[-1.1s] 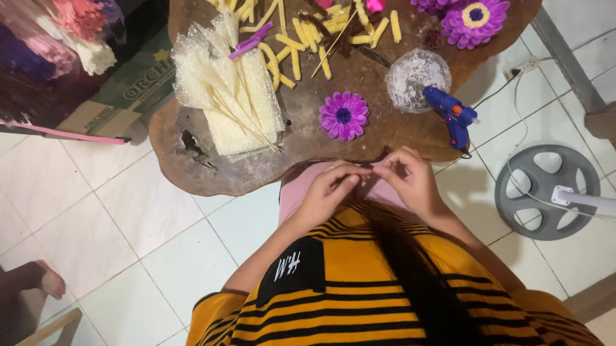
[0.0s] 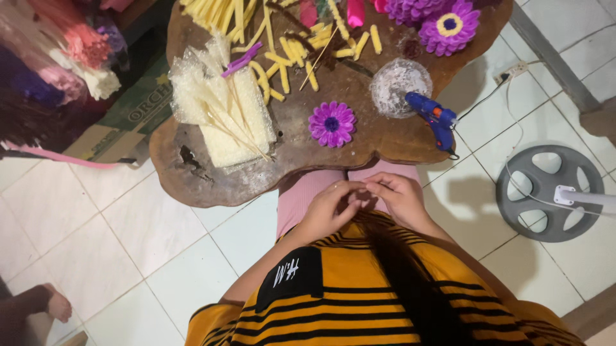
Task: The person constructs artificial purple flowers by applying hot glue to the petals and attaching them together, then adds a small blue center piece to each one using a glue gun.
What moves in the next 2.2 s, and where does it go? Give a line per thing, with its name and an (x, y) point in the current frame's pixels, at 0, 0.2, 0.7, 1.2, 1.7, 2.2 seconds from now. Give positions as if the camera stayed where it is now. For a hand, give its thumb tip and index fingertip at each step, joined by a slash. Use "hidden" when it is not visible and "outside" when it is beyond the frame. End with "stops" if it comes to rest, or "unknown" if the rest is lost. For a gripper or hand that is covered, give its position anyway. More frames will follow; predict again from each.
left hand: (360, 205)/(365, 185) (355, 205)/(366, 192) (357, 208)/(372, 197) (328, 204)/(322, 197) (334, 186)/(327, 175) (311, 76)/(310, 78)
right hand: (366, 184)/(363, 182) (372, 188)/(369, 185) (375, 189)/(372, 190) (387, 193)/(394, 187) (408, 194)/(419, 197) (416, 207)/(424, 217)

